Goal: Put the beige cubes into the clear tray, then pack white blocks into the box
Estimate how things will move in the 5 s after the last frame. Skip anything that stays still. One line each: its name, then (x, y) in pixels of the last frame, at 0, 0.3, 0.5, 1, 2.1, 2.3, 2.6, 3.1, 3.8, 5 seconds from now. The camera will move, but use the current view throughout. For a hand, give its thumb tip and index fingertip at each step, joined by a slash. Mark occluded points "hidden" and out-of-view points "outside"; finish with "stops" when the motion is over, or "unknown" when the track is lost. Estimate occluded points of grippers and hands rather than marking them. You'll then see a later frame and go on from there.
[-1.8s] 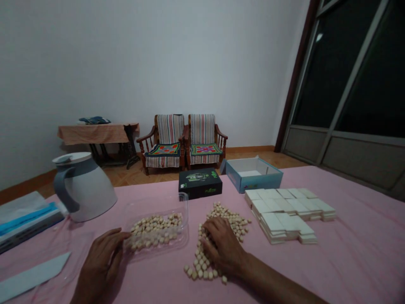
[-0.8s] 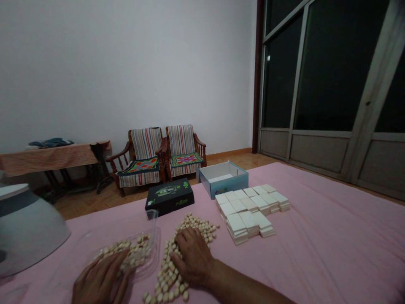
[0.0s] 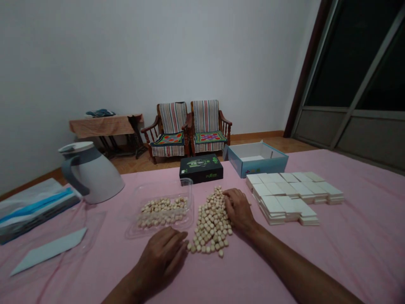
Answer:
left hand: (182, 248)/(189, 239) (187, 251)/(191, 246) (188, 251)/(192, 247) (188, 249)/(193, 245) (187, 249)/(193, 240) (175, 240)/(181, 233) (154, 224)/(154, 216) (134, 210)/(132, 202) (134, 213)/(136, 203) (136, 211)/(138, 202)
right hand: (227, 199)/(221, 197) (220, 207)/(215, 204) stops

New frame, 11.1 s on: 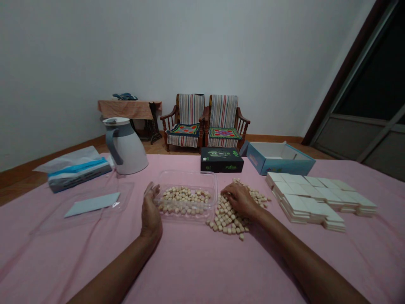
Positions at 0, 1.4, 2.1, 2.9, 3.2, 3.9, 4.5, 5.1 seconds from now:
clear plastic tray: (185, 197) (194, 191) (193, 191) stops
left hand: (150, 191)/(152, 182) (184, 203)/(176, 203) (182, 202)/(174, 203) (181, 201)/(173, 202) stops
right hand: (228, 196)/(222, 195) (236, 188)/(231, 186) (234, 183)/(229, 180) (236, 203)/(226, 202) (232, 189)/(227, 186) (230, 202)/(223, 202) (233, 190)/(229, 188) (236, 201)/(229, 201)

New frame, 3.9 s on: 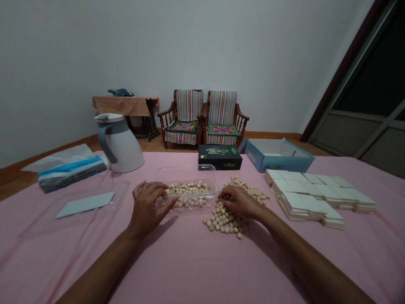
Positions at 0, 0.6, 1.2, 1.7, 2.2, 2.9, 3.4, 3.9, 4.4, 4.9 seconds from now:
right hand: (228, 201)/(220, 200) (230, 188)/(226, 187) (234, 199)/(227, 200) (225, 183)/(221, 177) (228, 203)/(219, 202) (230, 192)/(223, 190) (231, 181)/(225, 178) (231, 190)/(224, 190) (228, 176)/(224, 172) (231, 188)/(222, 185)

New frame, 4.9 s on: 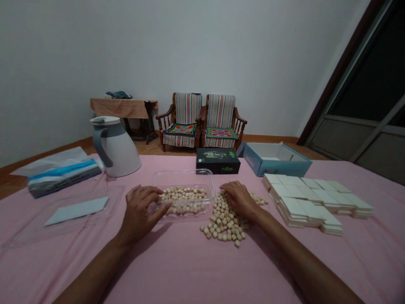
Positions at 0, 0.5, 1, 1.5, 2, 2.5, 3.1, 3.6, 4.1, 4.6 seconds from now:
left hand: (170, 204)/(162, 205) (170, 204)/(162, 205) (170, 204)/(162, 205) (169, 204)/(162, 205) (168, 205)/(161, 204) (168, 205)/(161, 203) (169, 205)/(161, 203) (169, 204)/(162, 204) (170, 203)/(162, 205) (160, 197)/(162, 194)
right hand: (229, 193)/(221, 190) (226, 197)/(222, 198) (225, 182)/(220, 176) (223, 200)/(217, 201) (225, 199)/(219, 199) (223, 199)/(219, 199) (224, 197)/(220, 196) (215, 193)/(209, 192) (224, 195)/(219, 195) (221, 203)/(219, 202)

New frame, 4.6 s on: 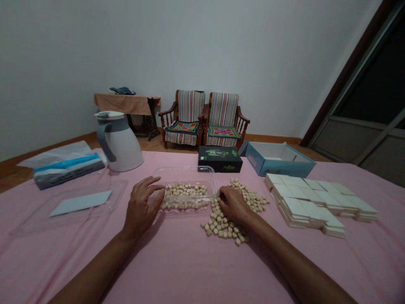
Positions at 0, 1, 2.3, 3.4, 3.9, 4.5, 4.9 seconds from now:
right hand: (222, 201)/(220, 200) (227, 197)/(223, 197) (221, 201)/(214, 203) (227, 193)/(220, 192) (225, 194)/(221, 193) (225, 185)/(219, 182) (222, 204)/(217, 203)

